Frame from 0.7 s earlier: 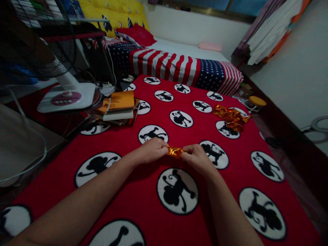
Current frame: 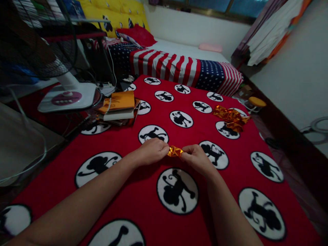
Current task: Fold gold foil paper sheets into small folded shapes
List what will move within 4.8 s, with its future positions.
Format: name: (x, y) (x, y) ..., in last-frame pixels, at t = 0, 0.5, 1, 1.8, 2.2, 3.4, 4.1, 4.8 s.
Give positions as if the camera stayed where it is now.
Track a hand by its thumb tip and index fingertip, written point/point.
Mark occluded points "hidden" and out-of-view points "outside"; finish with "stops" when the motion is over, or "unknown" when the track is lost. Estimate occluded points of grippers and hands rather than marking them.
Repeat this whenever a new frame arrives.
folded gold foil ingot: (175, 152) (174, 152) (176, 151) (176, 151) (176, 151) (176, 145) (174, 149) (175, 150)
left hand: (168, 147)/(162, 157) (167, 147)/(160, 154) (168, 151)/(161, 158) (168, 149)/(162, 157) (169, 149)/(162, 157) (168, 142)/(164, 150) (168, 144)/(163, 152) (168, 147)/(164, 154)

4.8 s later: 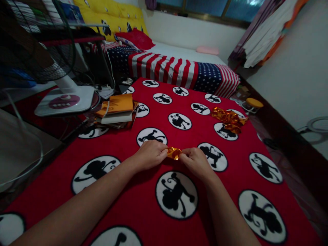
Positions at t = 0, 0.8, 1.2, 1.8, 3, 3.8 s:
folded gold foil ingot: (174, 153) (173, 155) (174, 153) (176, 146) (232, 133) (248, 132)
left hand: (166, 150)/(163, 157) (166, 150)/(163, 157) (166, 148)/(162, 156) (168, 144)/(166, 150) (165, 136)/(164, 147) (166, 136)/(163, 147)
right hand: (181, 156)/(187, 164) (181, 158)/(186, 167) (180, 156)/(185, 166) (185, 148)/(185, 158) (237, 137)/(236, 138) (256, 136)/(258, 133)

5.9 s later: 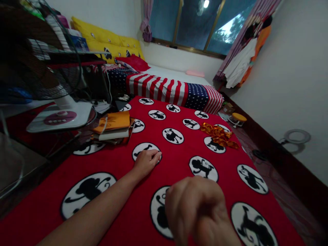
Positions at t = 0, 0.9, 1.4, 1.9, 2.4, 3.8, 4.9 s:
gold foil sheet with white back: (117, 121) (118, 121) (137, 130) (164, 151) (162, 161) (167, 165) (167, 167)
left hand: (161, 153)/(157, 162) (117, 131)/(117, 131) (141, 139)/(138, 140) (164, 160)/(166, 155) (159, 148)/(153, 143) (162, 164)/(164, 161) (162, 167)/(161, 164)

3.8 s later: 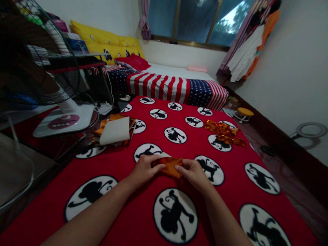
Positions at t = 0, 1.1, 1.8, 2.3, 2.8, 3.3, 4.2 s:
gold foil sheet with white back: (170, 167) (169, 168) (170, 168) (170, 171) (167, 161) (166, 164) (168, 164)
left hand: (164, 166)/(167, 162) (164, 168)/(164, 165) (166, 170)/(166, 164) (166, 173)/(166, 166) (164, 159)/(165, 161) (162, 157)/(162, 158) (162, 157)/(161, 158)
right hand: (175, 167)/(172, 169) (179, 166)/(181, 168) (178, 161)/(181, 166) (178, 167)/(183, 175) (176, 160)/(180, 168) (175, 163)/(178, 166) (179, 157)/(181, 161)

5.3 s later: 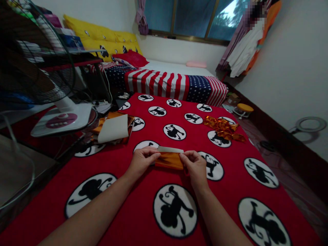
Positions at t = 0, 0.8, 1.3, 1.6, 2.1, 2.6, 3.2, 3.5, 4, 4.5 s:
left hand: (161, 154)/(160, 154) (161, 153)/(158, 155) (161, 153)/(158, 146) (162, 154)/(160, 152) stops

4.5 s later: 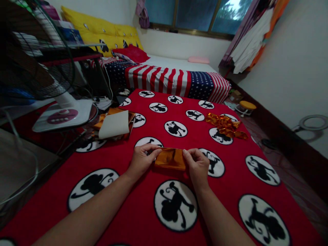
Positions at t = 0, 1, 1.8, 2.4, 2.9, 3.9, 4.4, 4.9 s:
left hand: (161, 150)/(161, 150) (161, 149)/(161, 149) (161, 149)/(161, 150) (159, 152)/(157, 155) (162, 154)/(164, 154) (167, 170)/(167, 157) unknown
right hand: (184, 150)/(186, 158) (183, 151)/(185, 158) (183, 151)/(185, 158) (178, 154)/(181, 159) (178, 154)/(181, 156) (178, 155)/(180, 157) (142, 173)/(155, 144) (147, 165)/(159, 142)

